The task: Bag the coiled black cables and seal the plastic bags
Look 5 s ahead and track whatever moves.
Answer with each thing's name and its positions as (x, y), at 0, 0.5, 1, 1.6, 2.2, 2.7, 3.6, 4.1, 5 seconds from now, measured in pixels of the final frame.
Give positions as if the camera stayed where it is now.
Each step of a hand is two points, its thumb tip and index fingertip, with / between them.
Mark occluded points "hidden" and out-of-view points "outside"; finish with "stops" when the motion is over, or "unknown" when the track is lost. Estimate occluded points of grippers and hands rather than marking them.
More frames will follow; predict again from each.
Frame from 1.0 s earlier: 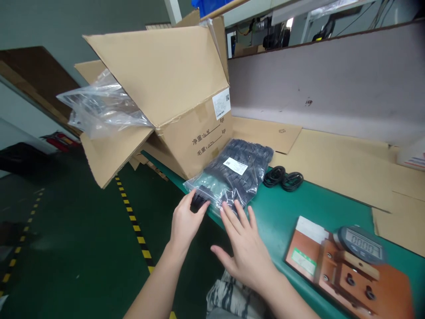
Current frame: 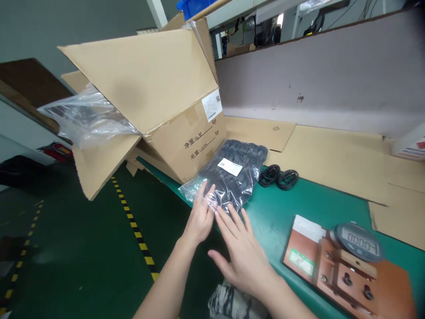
clear zip bag of black cables: (226, 175) (226, 176) (227, 175) (230, 171) (245, 158) (238, 181) (227, 179) stops
pair of coiled black cables: (278, 177) (278, 177) (278, 177) (278, 177) (294, 177) (271, 170) (268, 180) (265, 267) (230, 257)
left hand: (214, 201)/(214, 184) (214, 208)/(219, 190) (213, 211)/(216, 188) (240, 194)/(249, 182) (292, 181)/(316, 179) (272, 180)/(288, 171) (273, 196)/(296, 173) (271, 313)/(287, 233) (235, 278)/(223, 236)
right hand: (216, 248)/(213, 213) (217, 247)/(214, 214) (214, 250)/(213, 214) (211, 257)/(215, 230) (219, 256)/(223, 231) (217, 252)/(222, 230) (242, 243)/(237, 229) (264, 262)/(253, 229) (234, 246)/(234, 227)

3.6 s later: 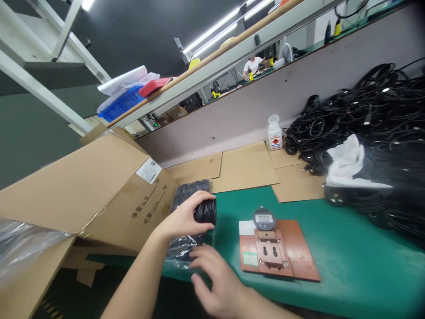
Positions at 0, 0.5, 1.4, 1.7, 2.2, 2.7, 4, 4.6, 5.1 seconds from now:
clear zip bag of black cables: (183, 204) (183, 204) (183, 204) (183, 204) (176, 231) stops
pair of coiled black cables: (206, 213) (214, 292) (195, 307) (181, 304) (155, 291) (153, 279) (158, 277) (159, 277) (161, 263)
left hand: (210, 225)/(215, 200) outside/(212, 251) outside/(179, 289) (176, 314)/(175, 290) (158, 288)/(148, 280) (155, 277)/(141, 271) (159, 278)/(148, 267) (159, 274)/(148, 267) (158, 282)/(148, 268)
right hand: (194, 283)/(188, 273) (195, 287)/(197, 264) (187, 291)/(194, 272) (179, 310)/(186, 277) (172, 303)/(169, 279) (160, 300)/(156, 270) (162, 306)/(154, 276) (159, 310)/(153, 278) (157, 312)/(151, 283)

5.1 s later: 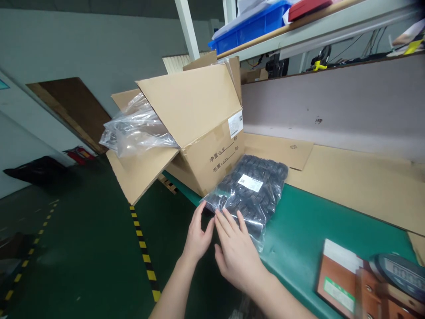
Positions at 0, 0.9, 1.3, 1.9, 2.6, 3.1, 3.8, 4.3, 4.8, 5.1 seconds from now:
left hand: (211, 219)/(206, 202) (214, 209)/(206, 202) (214, 209)/(208, 201) (215, 210)/(209, 203) (218, 210)/(217, 205) (215, 208)/(213, 198) (209, 205)/(206, 197) (207, 198)/(204, 209) (206, 200)/(204, 208) (202, 215)/(200, 216)
right hand: (215, 244)/(212, 218) (216, 249)/(216, 229) (217, 250)/(216, 231) (217, 251)/(216, 232) (217, 251)/(217, 234) (217, 251)/(216, 232) (217, 253)/(216, 231) (262, 246)/(266, 257) (256, 238)/(262, 251) (261, 253)/(266, 268)

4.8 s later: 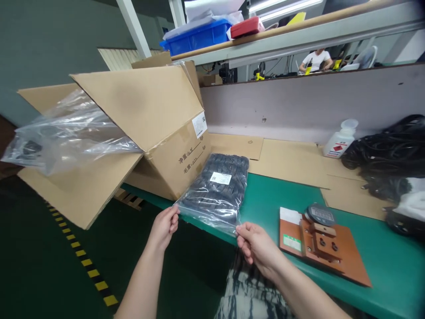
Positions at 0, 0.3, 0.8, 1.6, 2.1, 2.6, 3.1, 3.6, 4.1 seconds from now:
clear zip bag of black cables: (218, 190) (219, 195) (217, 190) (224, 193) (228, 199) stops
left hand: (181, 204)/(179, 213) (178, 221)/(177, 222) (261, 223)/(264, 203) (209, 233)/(212, 237) (186, 223)/(191, 231) (184, 225)/(186, 240) (191, 228)/(192, 242) (214, 235)/(217, 246) (211, 232)/(216, 245)
right hand: (233, 224)/(239, 234) (239, 235)/(244, 247) (242, 229)/(238, 247) (239, 229)/(241, 243) (254, 236)/(255, 254) (256, 237)/(265, 267) (254, 239)/(257, 265) (229, 245)/(225, 258) (229, 235)/(225, 254)

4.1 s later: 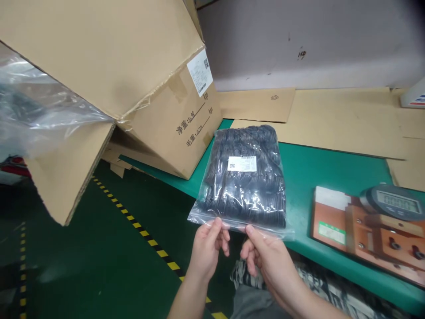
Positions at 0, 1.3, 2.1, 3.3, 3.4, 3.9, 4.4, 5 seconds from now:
left hand: (221, 217)/(228, 228) (234, 216)/(234, 238) (238, 217)/(233, 234) (196, 208)/(197, 222) (197, 209)/(198, 225) (197, 208)/(198, 223) (203, 209)/(204, 222) (204, 209)/(206, 220)
right hand: (244, 224)/(239, 238) (243, 220)/(243, 249) (242, 221)/(246, 248) (254, 229)/(252, 258) (268, 229)/(263, 261) (285, 236)/(284, 255) (292, 241)/(284, 243) (293, 245)/(287, 236)

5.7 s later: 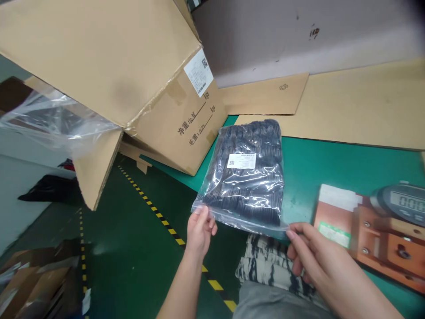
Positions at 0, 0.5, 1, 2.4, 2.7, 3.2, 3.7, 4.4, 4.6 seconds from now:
left hand: (207, 205)/(208, 214) (210, 206)/(208, 216) (216, 208)/(214, 217) (230, 210)/(231, 222) (220, 207)/(223, 220) (225, 208)/(223, 219) (233, 211)/(231, 224) (238, 213)/(234, 230) (240, 215)/(241, 232)
right hand: (288, 232)/(288, 242) (288, 230)/(283, 235) (286, 231)/(282, 236) (291, 231)/(283, 234) (290, 230)/(282, 233) (290, 231)/(282, 232) stops

